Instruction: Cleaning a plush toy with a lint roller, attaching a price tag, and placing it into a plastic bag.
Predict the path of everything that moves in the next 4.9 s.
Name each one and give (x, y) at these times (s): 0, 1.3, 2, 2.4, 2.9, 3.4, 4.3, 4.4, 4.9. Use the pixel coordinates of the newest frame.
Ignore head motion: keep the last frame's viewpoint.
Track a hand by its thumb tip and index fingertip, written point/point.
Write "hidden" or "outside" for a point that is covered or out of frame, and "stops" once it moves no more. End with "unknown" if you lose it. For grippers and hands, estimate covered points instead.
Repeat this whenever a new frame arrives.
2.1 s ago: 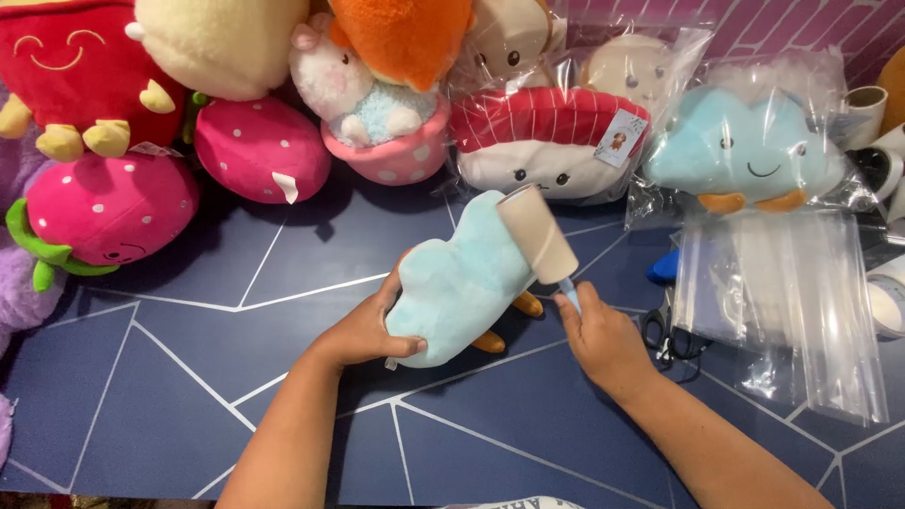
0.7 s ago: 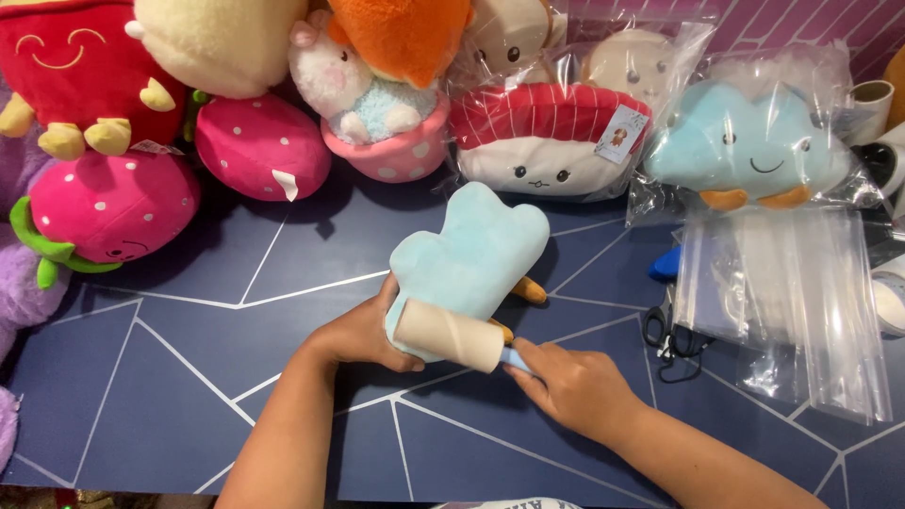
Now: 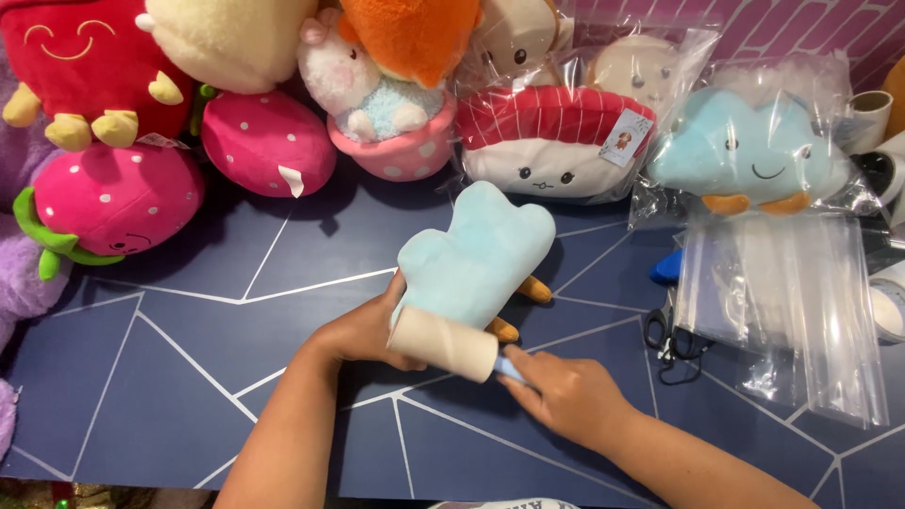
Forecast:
lint roller with blue handle: (451, 346) (539, 249) (535, 251) (544, 242) (514, 273) (490, 301) (490, 303) (474, 323) (468, 329)
left hand: (464, 354)/(522, 282) (435, 286)/(416, 252) (438, 322)/(411, 256) stops
right hand: (509, 384)/(507, 352) (563, 305)/(581, 309) (556, 308)/(575, 314) (565, 297)/(580, 306) (542, 324)/(562, 320) (530, 340)/(548, 341) (526, 348)/(544, 348) (518, 357)/(535, 358) (514, 362)/(532, 364)

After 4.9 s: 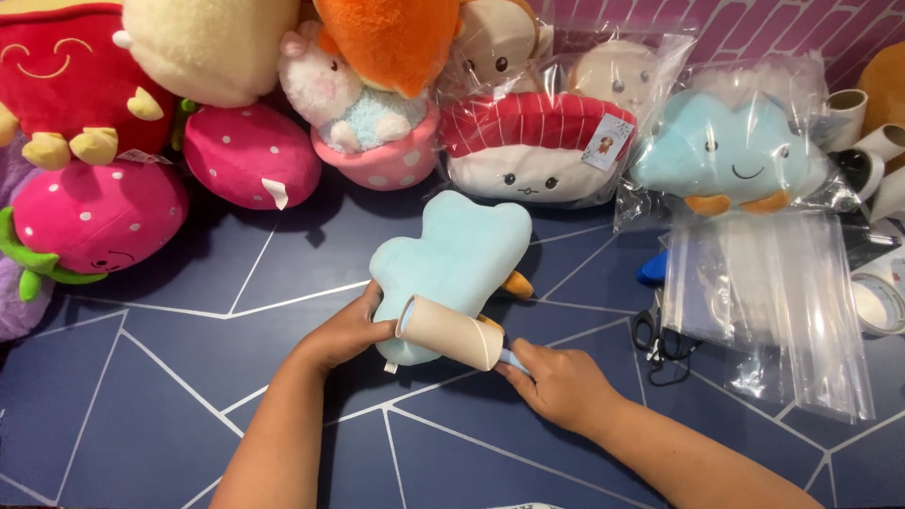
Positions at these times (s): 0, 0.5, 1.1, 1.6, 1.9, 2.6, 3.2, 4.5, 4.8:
light blue cloud plush toy: (448, 276) (447, 276) (452, 277) (452, 277) (453, 285) (453, 289) (448, 279) (432, 291) (425, 300)
lint roller with blue handle: (457, 335) (456, 338) (457, 338) (478, 310) (526, 254) (532, 252) (540, 244) (492, 314) (497, 308)
left hand: (420, 328)/(397, 266) (404, 326)/(405, 272) (407, 313)/(391, 270) (408, 315)/(391, 268) (409, 328)/(411, 276) (428, 352)/(407, 269) (411, 340)/(398, 240) (407, 303)/(408, 263) (383, 312)/(404, 273)
right hand: (503, 368)/(522, 368) (501, 375)/(524, 371) (502, 372)/(520, 369) (516, 354)/(534, 351) (550, 310)/(566, 316) (548, 312)/(571, 322) (554, 306)/(570, 311) (530, 347)/(540, 341) (533, 345)/(546, 345)

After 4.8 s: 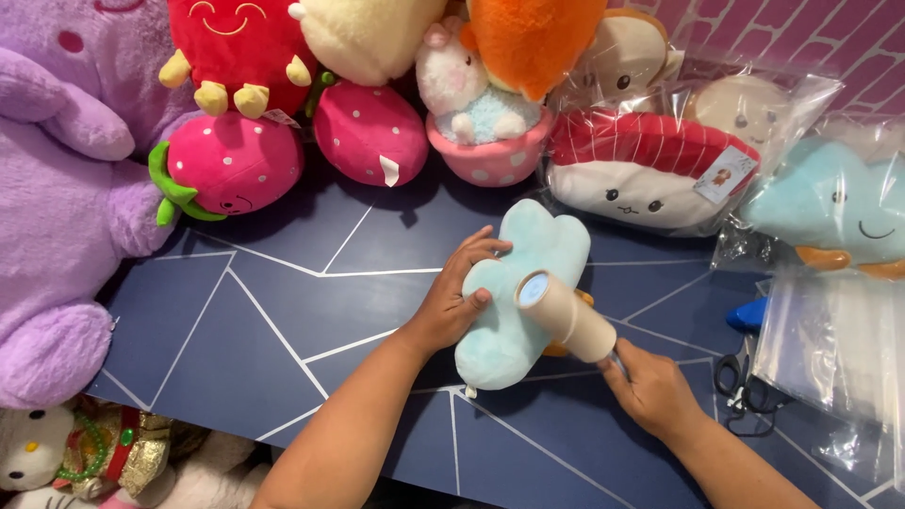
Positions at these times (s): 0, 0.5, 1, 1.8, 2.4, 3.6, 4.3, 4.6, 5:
light blue cloud plush toy: (523, 293) (521, 290) (521, 291) (521, 289) (518, 293) (507, 287) stops
lint roller with blue handle: (570, 320) (538, 359) (543, 342) (523, 374) (573, 297) (522, 356) (537, 331) (570, 299) (541, 324)
left hand: (485, 296)/(502, 264) (466, 267)/(499, 258) (463, 265)/(496, 256) (459, 261)/(491, 264) (472, 260)/(491, 263) (467, 256)/(465, 259) stops
right hand: (603, 363)/(615, 367) (580, 383)/(577, 366) (584, 373)/(583, 356) (566, 384)/(580, 371) (600, 345)/(613, 341) (568, 385)/(575, 371) (577, 372)/(586, 352) (595, 354)/(612, 358) (579, 365)/(587, 353)

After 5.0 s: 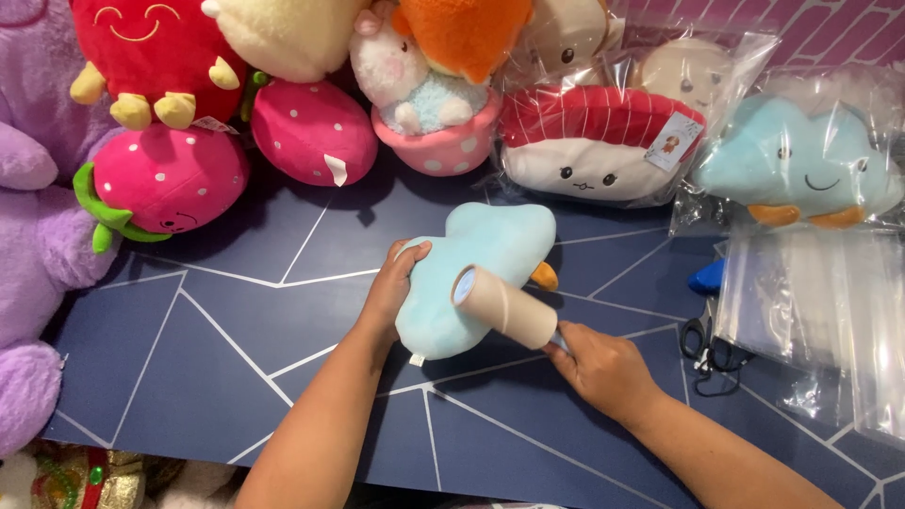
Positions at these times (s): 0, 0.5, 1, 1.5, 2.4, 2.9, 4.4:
lint roller with blue handle: (511, 311) (487, 351) (494, 340) (515, 304) (554, 259) (546, 266) (521, 294)
left hand: (424, 246)/(427, 247) (424, 246)/(428, 247) (429, 243)/(427, 252) (433, 244)/(431, 252) (430, 253)/(431, 253) (441, 255)/(438, 248) (432, 252)/(436, 261)
right hand: (550, 349)/(558, 335) (533, 371)/(544, 357) (531, 366)/(544, 355) (554, 346)/(567, 344) (577, 316)/(597, 319) (572, 317)/(588, 323) (558, 336)/(575, 336)

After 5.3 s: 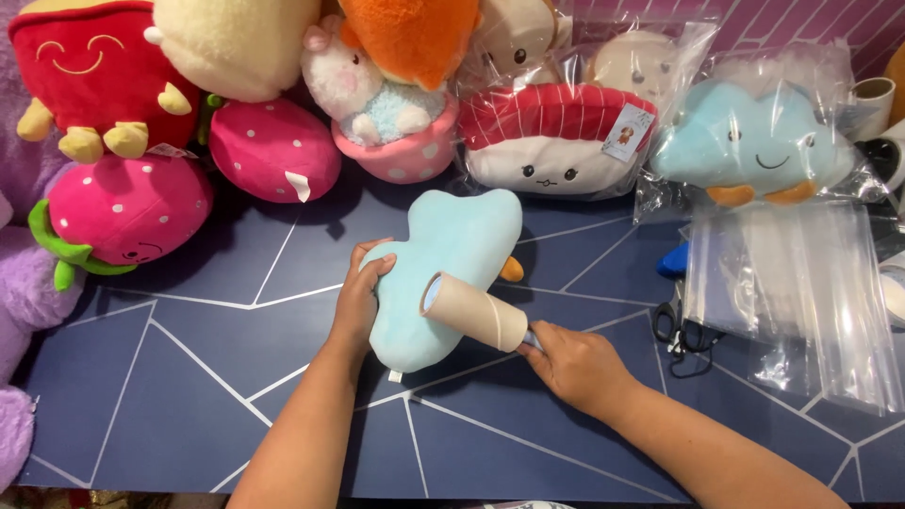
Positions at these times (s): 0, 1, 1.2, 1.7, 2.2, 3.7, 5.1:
light blue cloud plush toy: (441, 277) (465, 282) (459, 287) (470, 292) (465, 313) (496, 322) (504, 268)
lint roller with blue handle: (481, 315) (489, 312) (543, 243) (543, 241) (540, 257) (508, 301) (556, 250)
left hand: (392, 257)/(392, 246) (439, 305)/(418, 276) (443, 309)/(422, 282) (456, 326)/(438, 278) (457, 356)/(428, 267) (475, 381)/(452, 310) (483, 344)/(447, 269)
right hand: (524, 346)/(537, 342) (528, 343)/(543, 330) (564, 295)/(581, 296) (568, 293)/(581, 307) (577, 291)/(596, 308) (558, 339)/(588, 350) (585, 303)/(609, 315)

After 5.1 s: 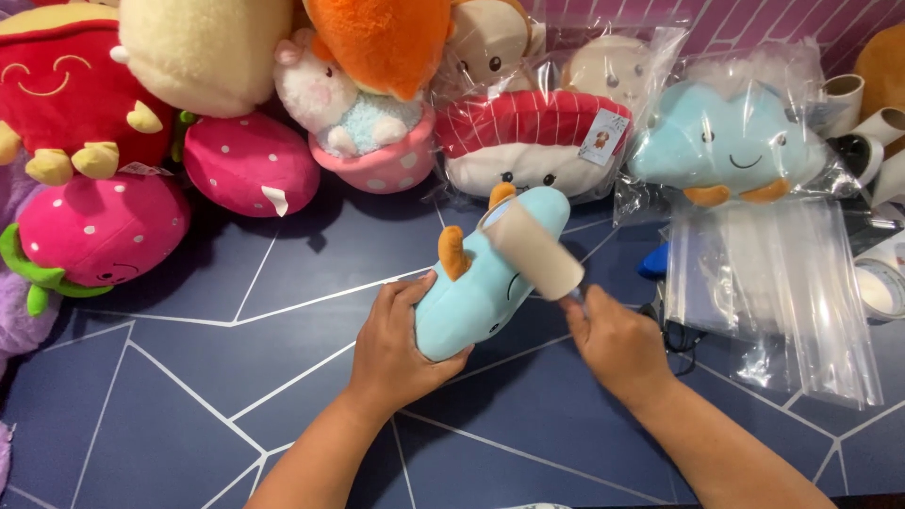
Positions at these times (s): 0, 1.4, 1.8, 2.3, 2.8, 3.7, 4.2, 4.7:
light blue cloud plush toy: (485, 276) (468, 273) (468, 271) (461, 268) (456, 270) (469, 285) (483, 291) (475, 293)
lint roller with blue handle: (537, 254) (457, 361) (487, 299) (480, 307) (484, 303) (553, 231) (568, 222) (545, 240)
left hand: (467, 352)/(427, 279) (451, 346)/(417, 266) (456, 343)/(412, 272) (438, 320)/(402, 265) (420, 313)/(389, 273) (428, 383)/(418, 271) (429, 389)/(428, 269) (430, 382)/(422, 267)
right hand: (568, 307)/(592, 318) (510, 377)/(520, 356) (528, 341)/(539, 324) (522, 348)/(536, 337) (527, 347)/(542, 341) (571, 286)/(592, 294) (590, 282)/(613, 297) (568, 295)/(594, 303)

